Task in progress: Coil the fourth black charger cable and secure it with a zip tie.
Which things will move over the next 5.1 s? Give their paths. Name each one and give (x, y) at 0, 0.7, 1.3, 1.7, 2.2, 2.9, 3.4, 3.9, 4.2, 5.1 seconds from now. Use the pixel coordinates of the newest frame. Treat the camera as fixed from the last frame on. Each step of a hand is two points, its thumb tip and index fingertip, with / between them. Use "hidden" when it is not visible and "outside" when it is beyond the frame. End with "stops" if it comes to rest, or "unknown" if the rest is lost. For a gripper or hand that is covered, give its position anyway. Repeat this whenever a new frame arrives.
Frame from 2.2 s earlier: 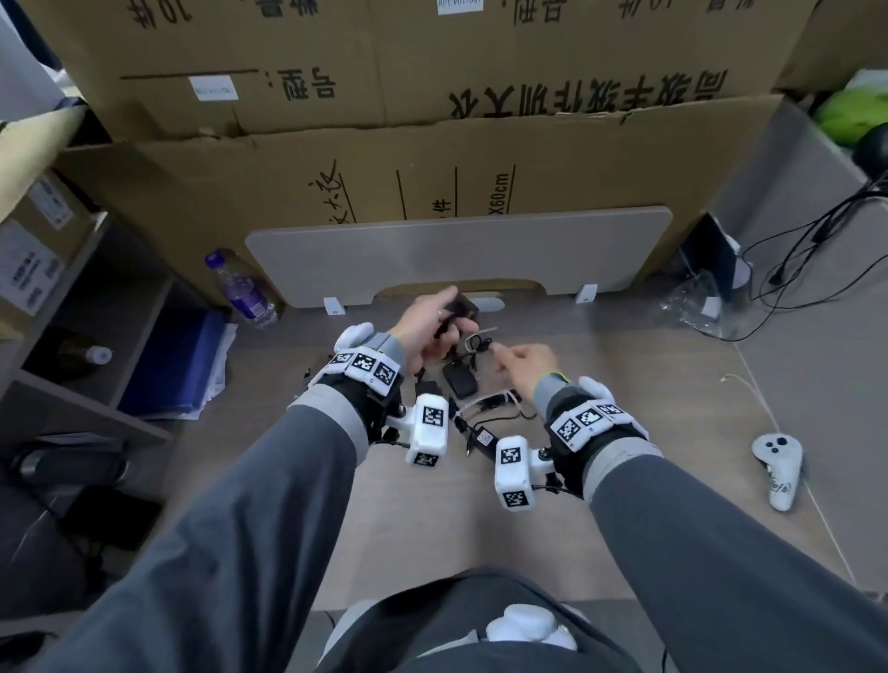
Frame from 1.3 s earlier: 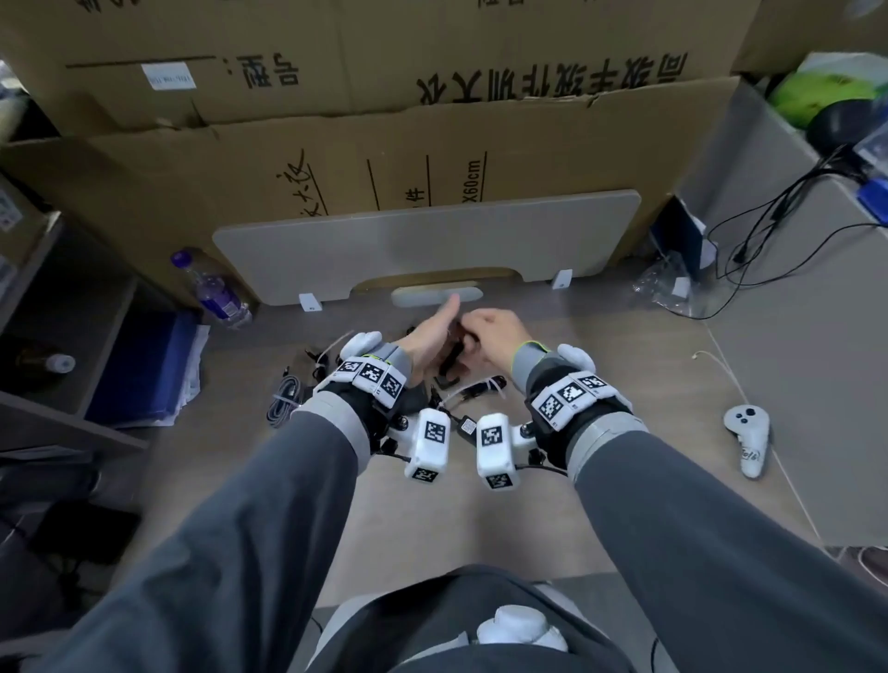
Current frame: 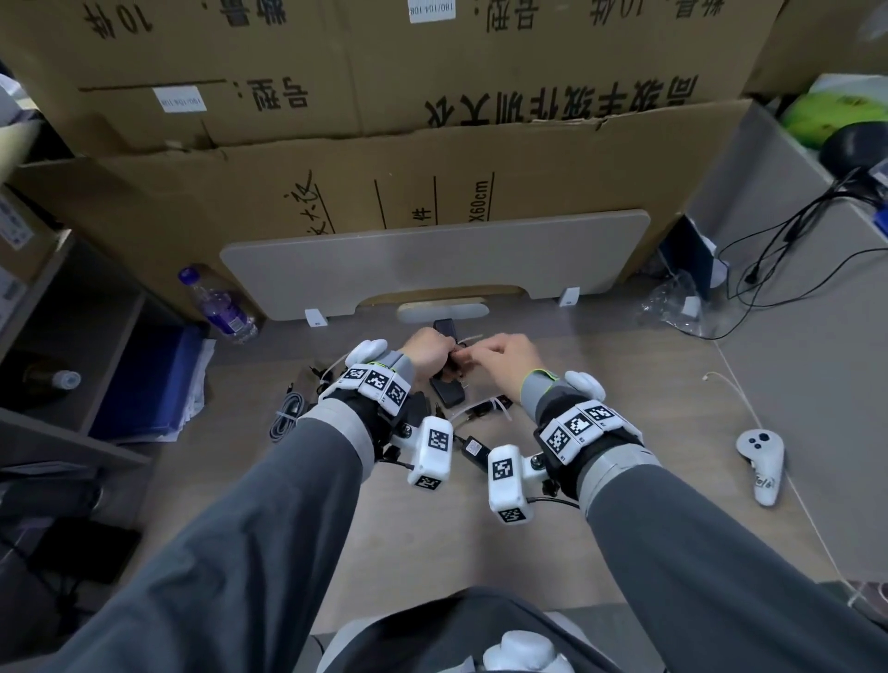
black charger with long cable: (447, 334) (487, 376) (499, 384) (498, 375) (486, 330) (544, 384) (608, 378) (616, 383) (617, 384) (536, 377)
white zip tie: (724, 380) (724, 380) (724, 380) (724, 380) (724, 380) (724, 380) (724, 380) (701, 384) (688, 386) (543, 321)
left hand: (451, 345)/(461, 365) (473, 346)/(469, 365) (465, 339)/(473, 348) (479, 324)/(462, 349) (490, 306)/(503, 314) (587, 339)/(588, 344) (626, 337)/(633, 346) (621, 344)/(629, 357) (625, 346)/(632, 355) (545, 323)/(552, 331)
right hand: (466, 354)/(456, 358) (476, 353)/(463, 343) (489, 347)/(483, 340) (492, 337)/(494, 331) (493, 328)/(489, 318) (575, 325)/(567, 330) (670, 347)/(658, 357) (713, 357)/(716, 367) (703, 376)/(701, 374) (561, 343)/(555, 339)

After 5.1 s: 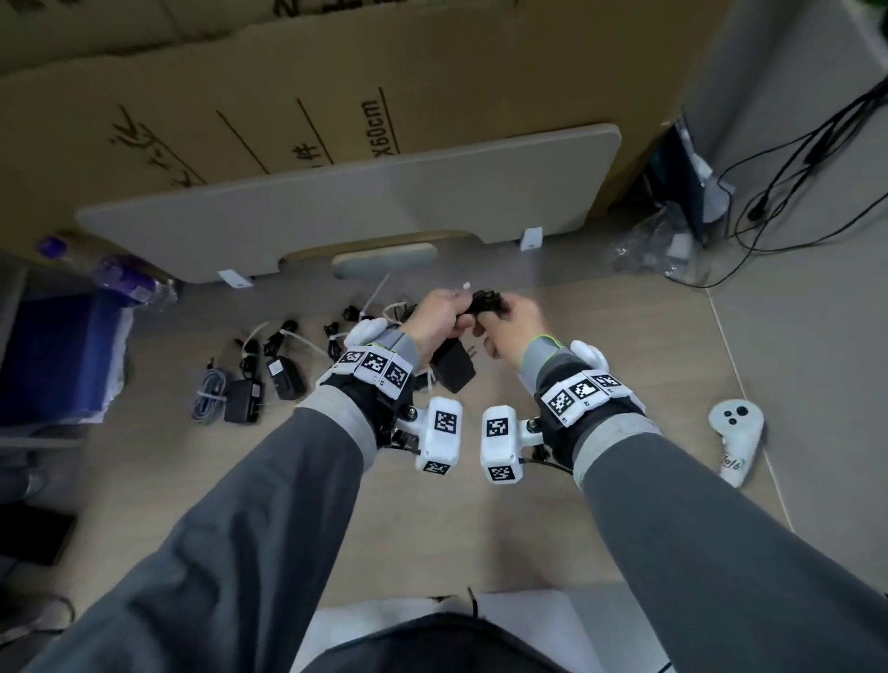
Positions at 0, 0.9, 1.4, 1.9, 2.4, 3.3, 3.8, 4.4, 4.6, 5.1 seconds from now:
black charger with long cable: (452, 364) (322, 399) (316, 418) (309, 416) (311, 417) (314, 433) (319, 426) (315, 415) (308, 410) (323, 407)
white zip tie: (466, 290) (340, 302) (347, 339) (342, 337) (343, 339) (353, 357) (348, 342) (328, 340) (331, 347) (360, 364)
left hand: (467, 293)/(471, 306) (342, 319)/(354, 334) (356, 346)/(361, 365) (349, 338)/(355, 354) (352, 341)/(358, 355) (363, 358)/(362, 384) (364, 356)/(351, 385) (329, 332)/(329, 347) (331, 320)/(326, 350) (346, 347)/(350, 361)
right hand: (486, 319)/(475, 316) (347, 323)/(339, 331) (345, 356)/(340, 374) (340, 351)/(336, 373) (346, 354)/(338, 376) (355, 367)/(348, 384) (334, 343)/(336, 353) (336, 316)/(331, 338) (326, 323)/(327, 343) (354, 350)/(352, 365)

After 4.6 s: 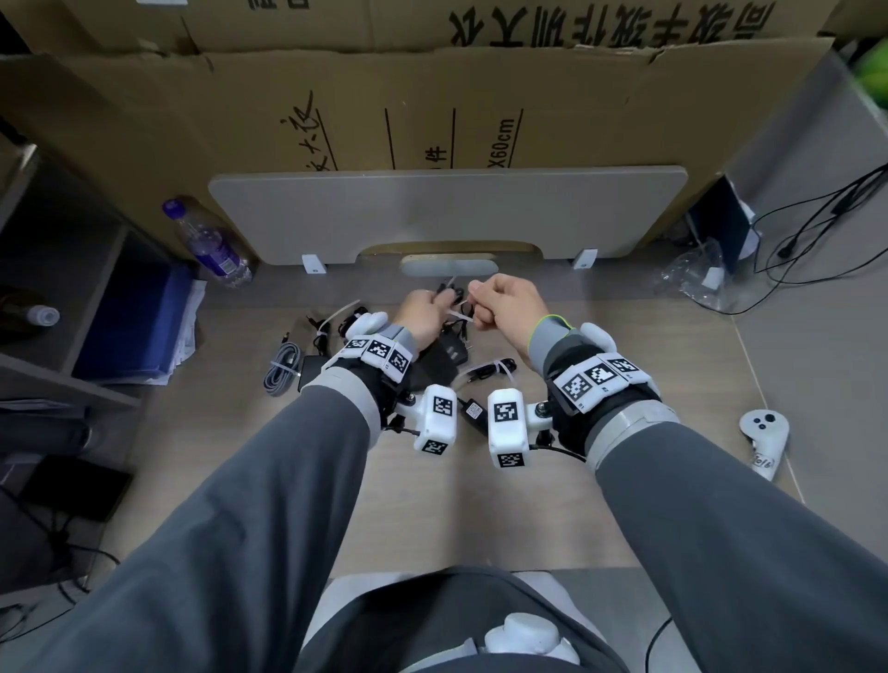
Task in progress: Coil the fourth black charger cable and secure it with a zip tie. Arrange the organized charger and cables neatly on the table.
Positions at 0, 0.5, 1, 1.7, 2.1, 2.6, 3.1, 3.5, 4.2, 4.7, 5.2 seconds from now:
black charger with long cable: (436, 365) (440, 368) (447, 410) (508, 348) (515, 393) (506, 355) (503, 317) (470, 341) (477, 329) (496, 329) (491, 323)
white zip tie: (459, 314) (474, 334) (467, 359) hidden hidden hidden hidden hidden hidden hidden hidden
black charger with white label: (475, 413) (475, 413) (475, 413) (475, 413) (492, 417) (483, 407) (463, 398) (457, 363) (462, 336) (483, 338) (478, 331)
left hand: (455, 292)/(452, 316) (464, 318)/(460, 332) (451, 351)/(449, 359) (450, 357)/(450, 372) (498, 409)/(483, 418) (483, 416)/(475, 409) (454, 412)/(458, 395) (445, 368)/(466, 360) (454, 342)/(452, 315) (483, 323)/(486, 333) (477, 318)/(488, 326)
right hand: (472, 287)/(476, 302) (479, 317)/(483, 328) (475, 342)/(483, 351) (490, 354)/(505, 355) (501, 406)/(506, 404) (503, 369)/(500, 346) (499, 328)/(504, 306) (480, 360)/(472, 339) (468, 342)/(479, 318) (486, 327)/(499, 332) (487, 334)/(498, 323)

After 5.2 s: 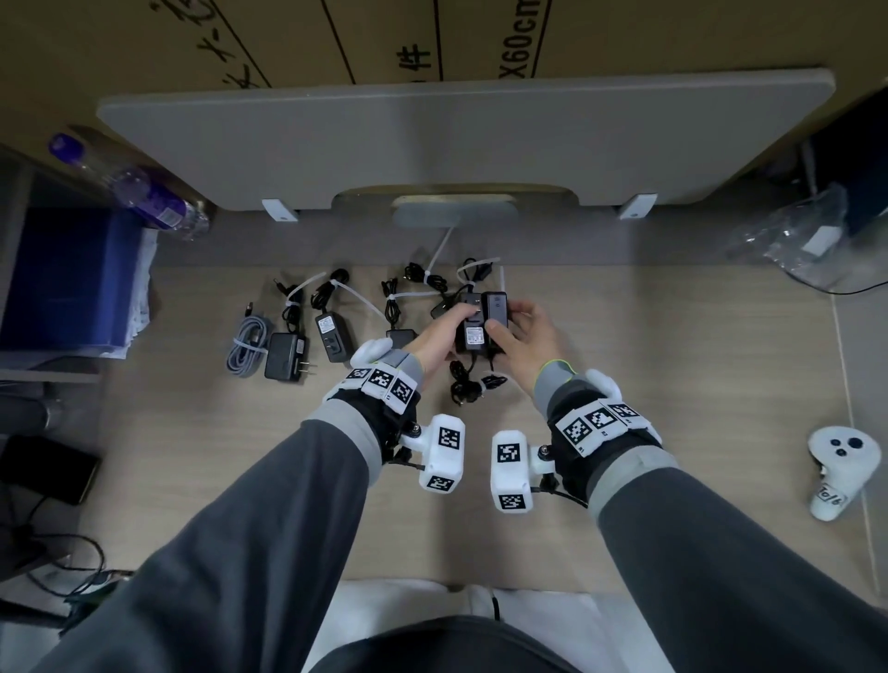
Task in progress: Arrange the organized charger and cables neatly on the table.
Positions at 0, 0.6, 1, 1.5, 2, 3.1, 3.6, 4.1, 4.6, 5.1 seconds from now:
black charger with long cable: (495, 311) (519, 347) (513, 326) (552, 326) (554, 373) (532, 361) (537, 364) (513, 305) (531, 276) (510, 274)
black charger with white label: (473, 330) (501, 349) (493, 324) (535, 321) (539, 375) (516, 363) (519, 365) (494, 313) (509, 272) (482, 272)
black charger with tied cord: (451, 323) (451, 323) (463, 324) (478, 371) (486, 368) (459, 386) (456, 373) (426, 282) (464, 272) (455, 272)
left hand: (474, 306)/(488, 319) (446, 325)/(457, 333) (445, 343)/(463, 297) (466, 359)/(479, 331) (485, 356)/(474, 343) (442, 405)/(434, 370) (465, 406)/(425, 380) (446, 309)/(422, 311) (452, 270)/(445, 284) (467, 299)/(463, 305)
right hand: (488, 327)/(504, 309) (495, 370)/(523, 344) (496, 344)/(519, 318) (521, 337)/(549, 341) (520, 382)/(554, 404) (500, 379)/(550, 376) (505, 381)/(534, 386) (483, 323)/(504, 337) (492, 290)/(531, 290) (500, 284)/(524, 271)

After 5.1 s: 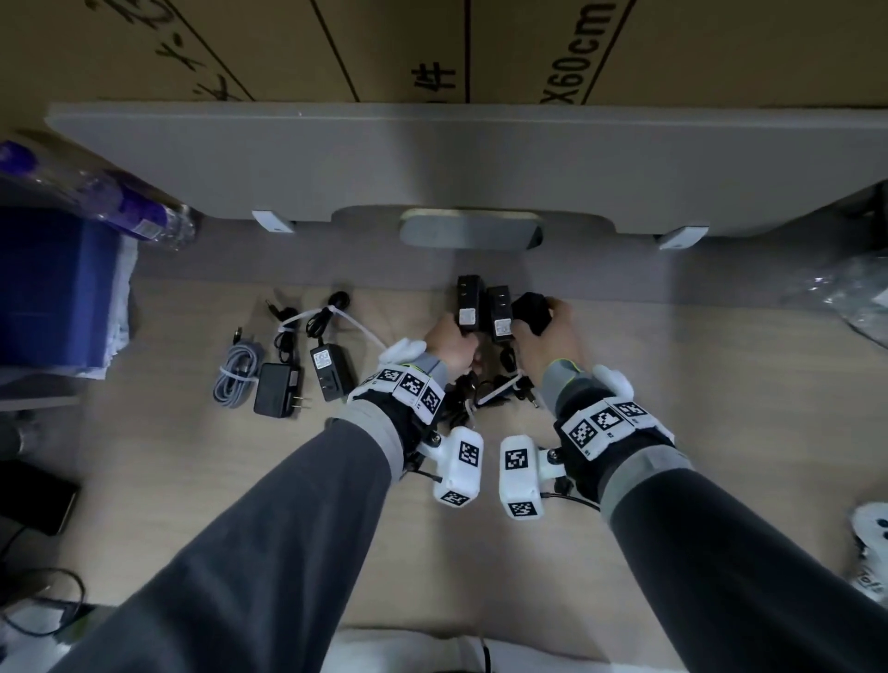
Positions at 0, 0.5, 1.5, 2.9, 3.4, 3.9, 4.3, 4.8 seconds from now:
black charger with long cable: (531, 312) (551, 320) (534, 323) (525, 312) stops
black charger with tied cord: hidden hidden hidden hidden hidden hidden (414, 454) (385, 475)
bundled black cable: hidden hidden hidden hidden hidden (543, 450) (513, 458) (457, 458)
left hand: (480, 337)/(476, 340) (488, 346)/(477, 348) (494, 336)/(469, 331) (497, 331)/(490, 340) (475, 286)/(466, 298) (412, 389)/(401, 401) (408, 459)/(392, 442) (404, 461)/(375, 453)
right hand: (519, 324)/(547, 307) (549, 332)/(566, 315) (540, 357)/(548, 320) (539, 331)/(533, 325) (524, 352)/(543, 331) (537, 457)/(547, 451) (496, 470)/(511, 452) (457, 487)/(465, 446)

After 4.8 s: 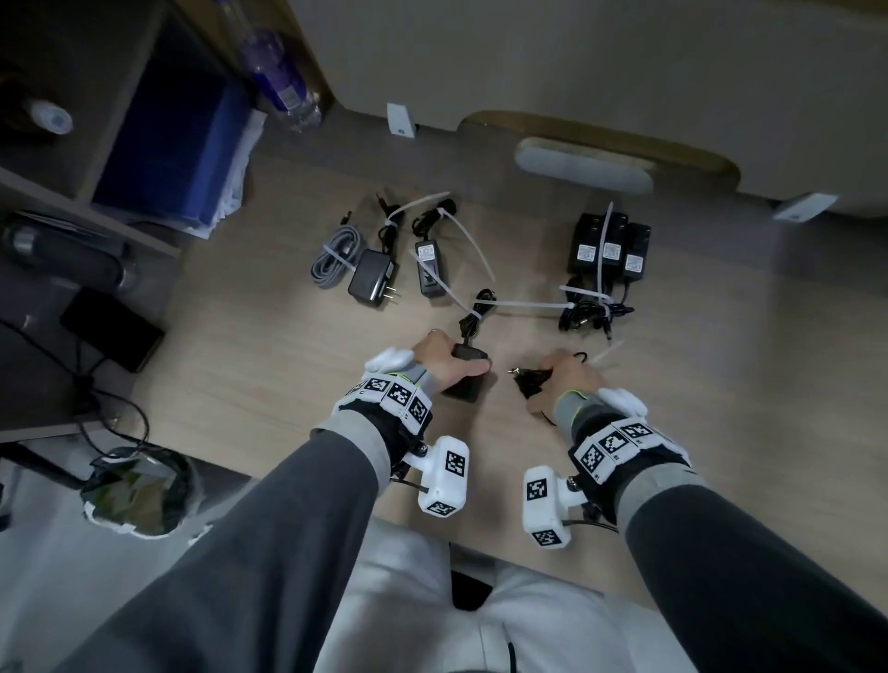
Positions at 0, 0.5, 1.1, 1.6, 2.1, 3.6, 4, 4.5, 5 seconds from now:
black charger with tied cord: (468, 372) (454, 374) (454, 374) (454, 374) (454, 374) (454, 374) (443, 391) (445, 366) (502, 253)
black charger with prongs: (372, 276) (374, 267) (427, 290) (425, 302) (425, 302) (474, 324) (440, 366) (448, 355) (527, 246)
slim black charger with white label: (430, 268) (430, 268) (460, 290) (472, 317) hidden (427, 327) (369, 318) (372, 338) (458, 306)
coiled grey cable: (337, 257) (337, 257) (337, 257) (362, 253) (395, 188) (413, 214) stops
bundled black cable: (533, 379) (428, 290) (463, 228) (447, 235) (444, 174) (443, 215) stops
left hand: (487, 364)/(456, 355) (366, 261)/(353, 263) (444, 294)/(451, 267) (368, 269)/(343, 263) (396, 196)/(388, 196) (444, 323)/(411, 327) (397, 309)/(367, 318) (410, 340)/(396, 352) (429, 286)/(437, 270)
right hand: (531, 403)/(542, 371) (419, 313)/(431, 287) (453, 249)/(470, 226) (435, 247)/(455, 225) (437, 183)/(442, 176) (481, 345)/(486, 310) (451, 398)/(453, 364) (436, 393)/(461, 363) (489, 275)/(521, 259)

